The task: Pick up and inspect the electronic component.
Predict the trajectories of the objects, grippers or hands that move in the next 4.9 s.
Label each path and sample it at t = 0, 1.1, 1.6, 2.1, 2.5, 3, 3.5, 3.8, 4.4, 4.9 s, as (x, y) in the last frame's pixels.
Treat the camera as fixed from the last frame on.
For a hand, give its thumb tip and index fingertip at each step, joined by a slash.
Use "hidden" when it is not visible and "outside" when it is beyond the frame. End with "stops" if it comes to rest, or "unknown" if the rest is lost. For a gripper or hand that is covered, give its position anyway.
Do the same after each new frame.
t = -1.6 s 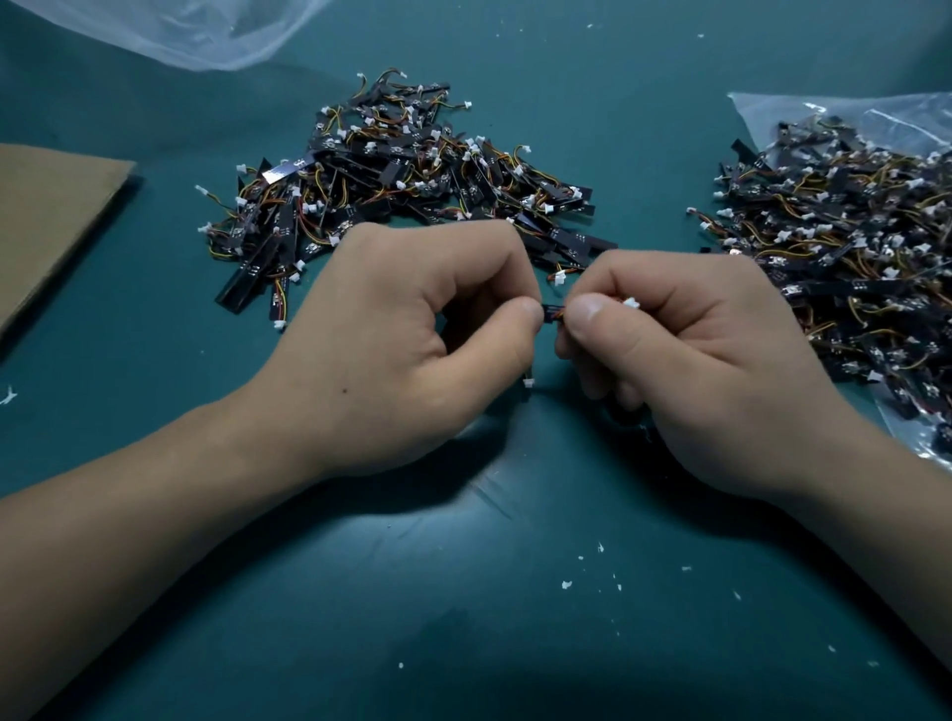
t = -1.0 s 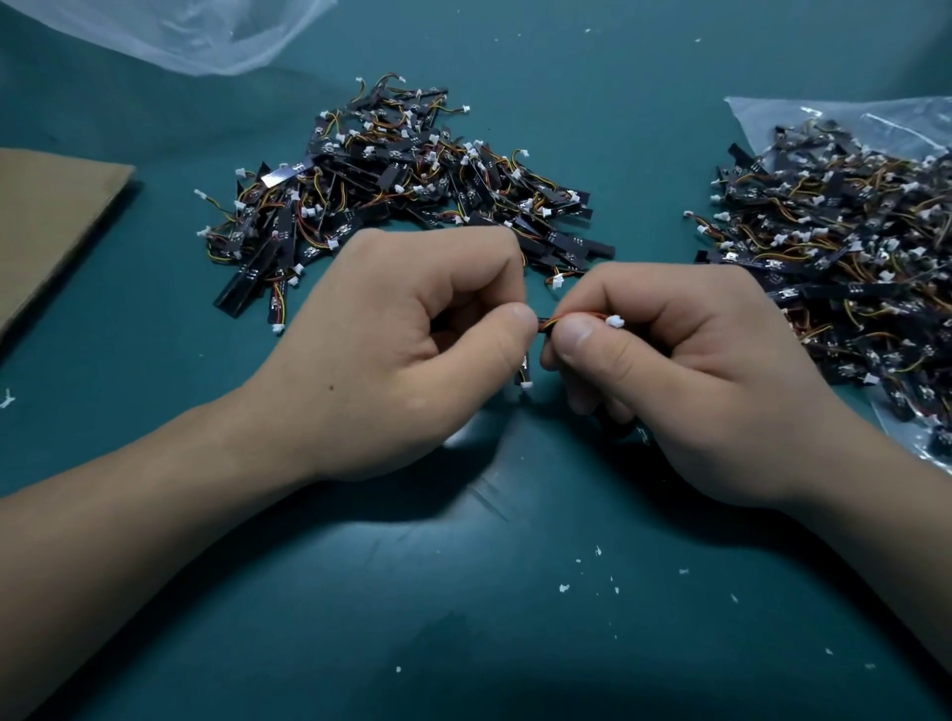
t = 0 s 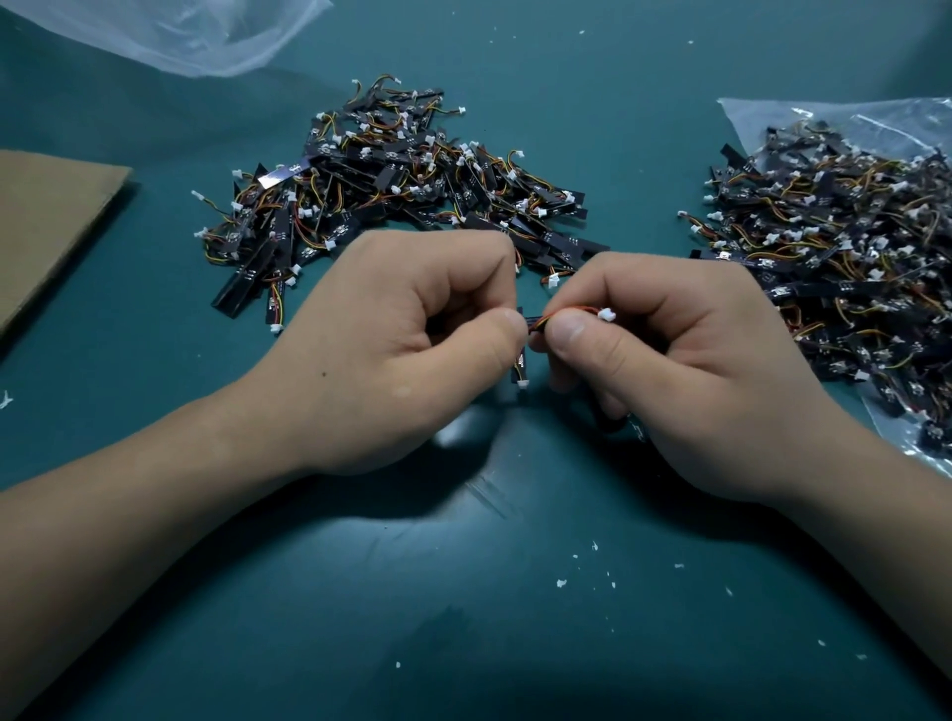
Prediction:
black circuit strip with wire and white plug: (534, 323) (546, 304) (540, 310) (573, 253) hidden hidden hidden hidden hidden hidden
black circuit strip with wire and white plug: (521, 361) (521, 361) (521, 361) (521, 361) (518, 343) (496, 350) (536, 293) (531, 295) (522, 324) (551, 286)
left hand: (511, 315)/(475, 349) (522, 295)/(498, 329) (517, 298)/(490, 334) (508, 251)/(500, 228) (540, 359)/(550, 341) (542, 348)/(522, 320) (512, 279)/(512, 279) (506, 276)/(508, 286) (514, 273)/(502, 292) (518, 262)/(512, 306)
right hand: (552, 317)/(545, 350) (560, 308)/(562, 343) (554, 314)/(558, 351) (607, 254)/(625, 348) (572, 289)/(544, 299) (589, 271)/(570, 269) (540, 303)/(540, 330) (540, 304)/(537, 353) (535, 318)/(543, 350) (572, 275)/(579, 329)

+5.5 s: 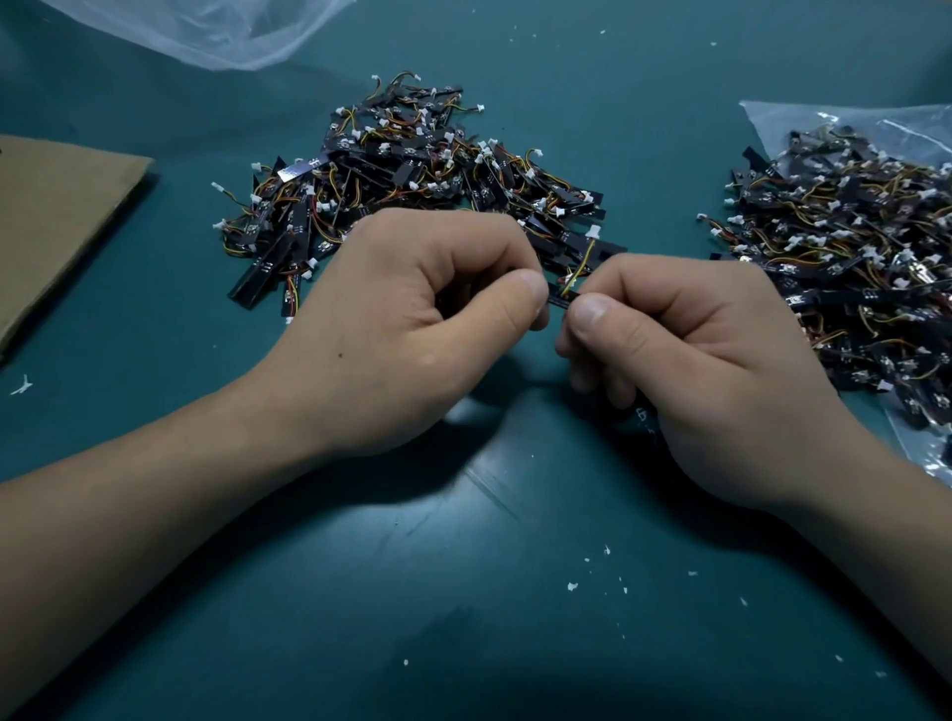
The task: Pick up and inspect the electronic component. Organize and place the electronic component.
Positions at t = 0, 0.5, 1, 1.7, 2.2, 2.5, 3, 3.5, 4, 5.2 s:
black circuit strip with wire and white plug: (561, 297) (558, 310) (558, 327) (556, 340) (560, 339) (559, 349) (547, 345) (546, 360) (568, 367) hidden
left hand: (525, 282)/(528, 329) (525, 297)/(521, 340) (521, 309)/(504, 353) (525, 324)/(483, 366) (527, 319)/(485, 364) (529, 327)/(481, 374) (522, 323)/(479, 373) (526, 332)/(479, 378) (534, 296)/(512, 352) (530, 263)/(528, 275)
right hand: (574, 301)/(566, 357) (572, 314)/(569, 370) (570, 327)/(575, 387) (567, 333)/(584, 394) (579, 332)/(595, 392) (575, 337)/(596, 395) (563, 338)/(585, 398) (558, 356)/(586, 427) (593, 358)/(680, 414) (562, 299)/(566, 321)

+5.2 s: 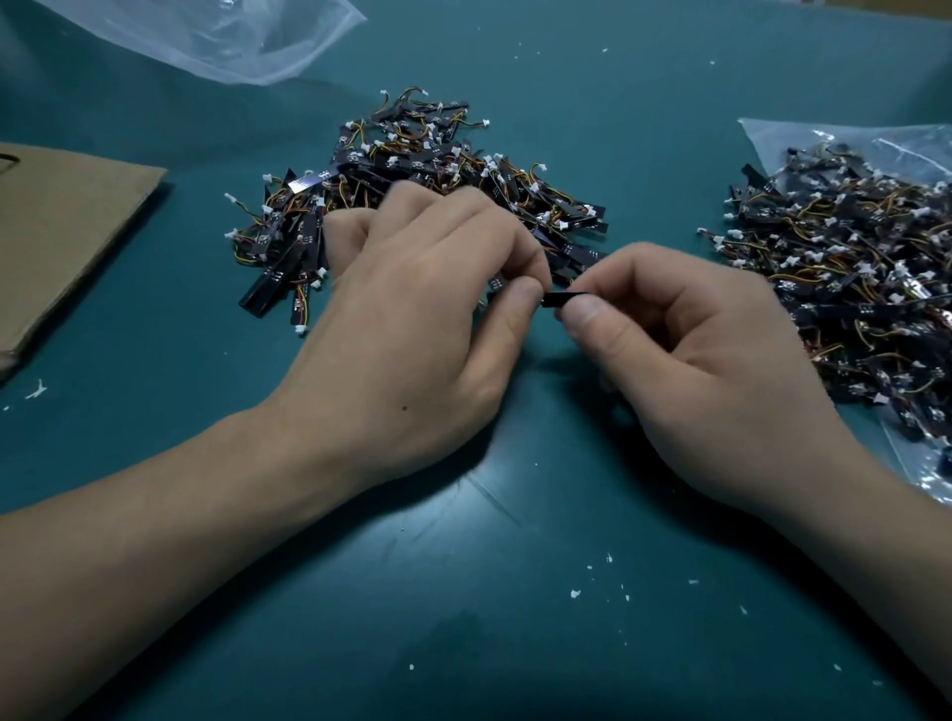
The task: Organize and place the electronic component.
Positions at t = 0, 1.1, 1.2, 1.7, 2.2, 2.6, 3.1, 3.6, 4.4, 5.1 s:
black circuit strip with wire and white plug: (550, 299) (596, 279) (602, 270) (570, 322) (569, 325) (560, 343) (563, 327) (557, 330) (572, 342) (559, 341)
left hand: (535, 275)/(533, 287) (561, 286)/(574, 254) (536, 286)/(535, 228) (550, 289)/(535, 334) (527, 308)/(535, 351) (518, 333)/(518, 369) (523, 311)/(493, 367) (518, 312)/(485, 366) (538, 322)/(507, 379) (522, 321)/(487, 373)
right hand: (565, 310)/(570, 332) (635, 272)/(626, 333) (632, 264)/(621, 320) (589, 308)/(585, 355) (591, 317)/(598, 379) (585, 325)/(596, 388) (586, 316)/(585, 373) (578, 322)/(581, 378) (580, 337)/(598, 393) (573, 337)/(569, 398)

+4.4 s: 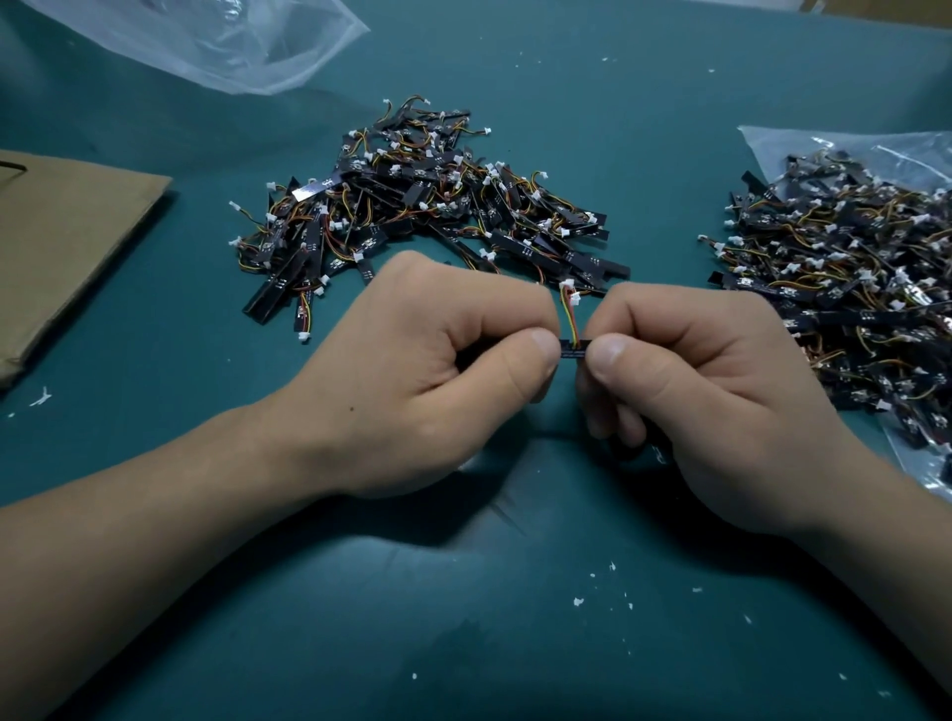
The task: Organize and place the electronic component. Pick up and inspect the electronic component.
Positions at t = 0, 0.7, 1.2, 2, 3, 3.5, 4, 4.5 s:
black circuit strip with wire and white plug: (574, 349) (561, 348) (568, 361) (567, 356) (566, 353) (942, 102) hidden hidden
black circuit strip with wire and white plug: hidden hidden hidden hidden hidden (505, 300) (505, 309) (569, 294)
left hand: (540, 329)/(509, 386) (524, 328)/(489, 380) (530, 336)/(484, 383) (531, 329)/(489, 383) (525, 331)/(485, 382) (448, 301)/(510, 273) (488, 296)/(505, 276) (545, 297)/(575, 273)
right hand: (582, 344)/(600, 399) (575, 344)/(571, 405) (575, 355)/(599, 425) (578, 353)/(596, 418) (590, 348)/(583, 414) (724, 223)/(686, 173) (596, 309)/(570, 309) (570, 317)/(573, 336)

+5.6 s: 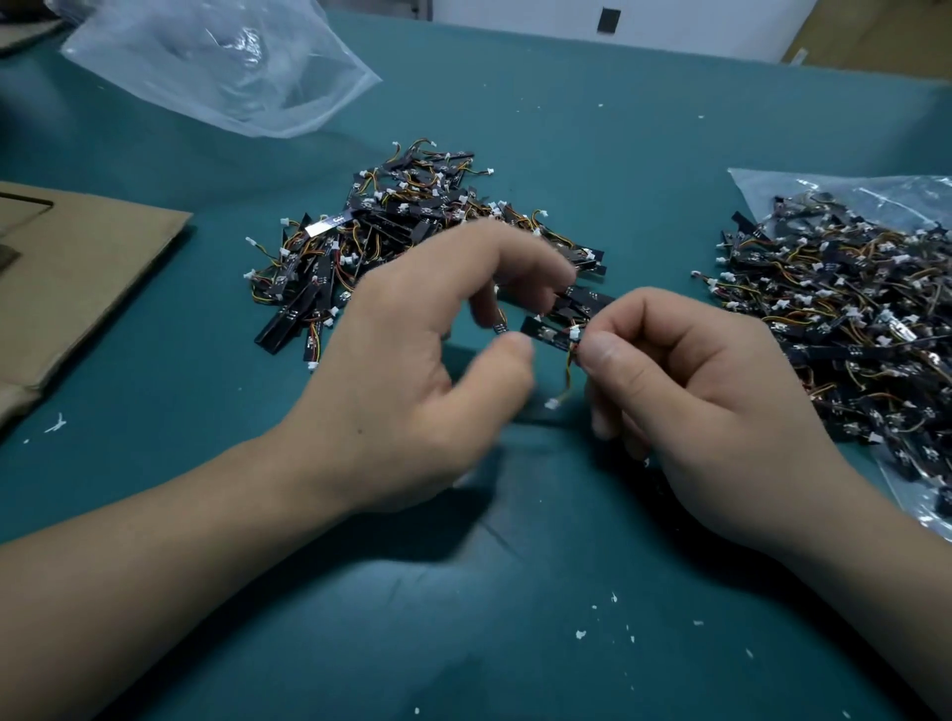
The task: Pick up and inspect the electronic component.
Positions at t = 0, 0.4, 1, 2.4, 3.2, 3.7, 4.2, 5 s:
black circuit strip with wire and white plug: (556, 336) (563, 334) (570, 368) (571, 370) (564, 380) (566, 380) (569, 384) (652, 285)
left hand: (519, 339)/(559, 295) (529, 330)/(542, 378) (547, 363)/(532, 418) (549, 358)/(533, 419) (540, 369)/(514, 423) (539, 371)/(520, 425) (536, 372)/(515, 426) (493, 343)/(513, 338)
right hand: (582, 337)/(590, 374) (578, 343)/(574, 387) (585, 354)/(608, 425) (597, 359)/(601, 427) (586, 363)/(606, 437) (581, 367)/(609, 443) (587, 376)/(609, 450) (584, 363)/(524, 348)

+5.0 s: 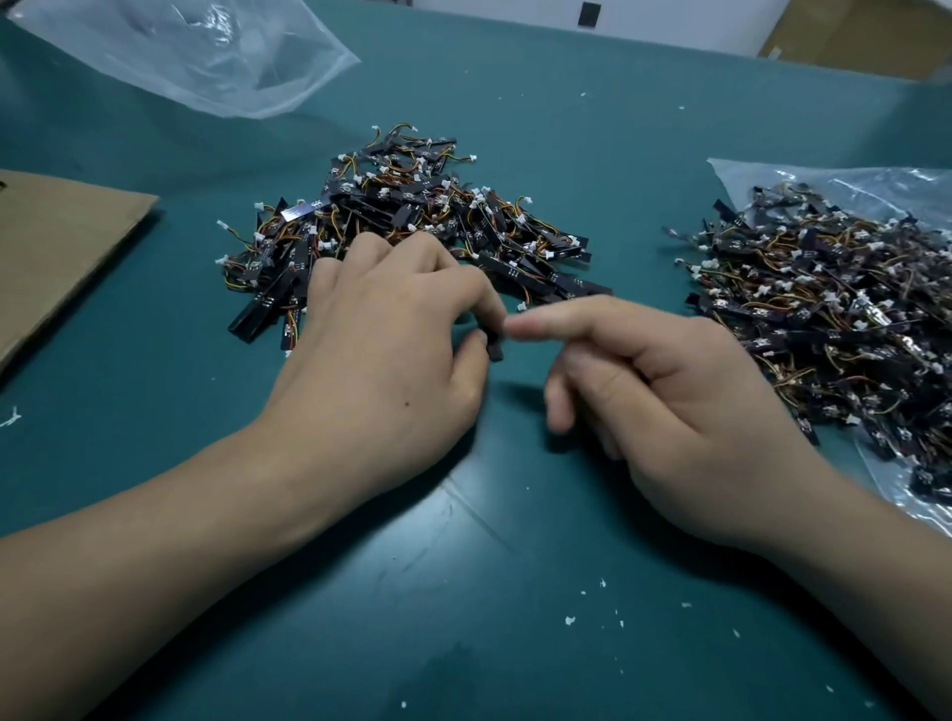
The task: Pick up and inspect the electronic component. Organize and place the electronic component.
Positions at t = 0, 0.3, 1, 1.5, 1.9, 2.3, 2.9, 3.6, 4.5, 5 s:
black circuit strip with wire and white plug: (640, 267) (670, 229) stops
black circuit strip with wire and white plug: (492, 343) (512, 325) (569, 294) (573, 308) (554, 332) (554, 344) (562, 356) (560, 369) stops
left hand: (478, 329)/(499, 325) (517, 306)/(515, 311) (539, 289)/(533, 323) (543, 316)/(548, 344) (525, 324)/(523, 363) (530, 316)/(529, 355) (540, 326)/(539, 359) (541, 344)/(526, 370) (543, 347)/(521, 375) (539, 344)/(519, 377)
right hand: (571, 349)/(510, 334) (553, 353)/(538, 322) (604, 295)/(626, 334) (599, 301)/(615, 339) (570, 334)/(557, 396) (563, 357)/(558, 417) (563, 379)/(567, 437) (566, 384)/(588, 440) (567, 378)/(605, 436) (563, 383)/(596, 443)

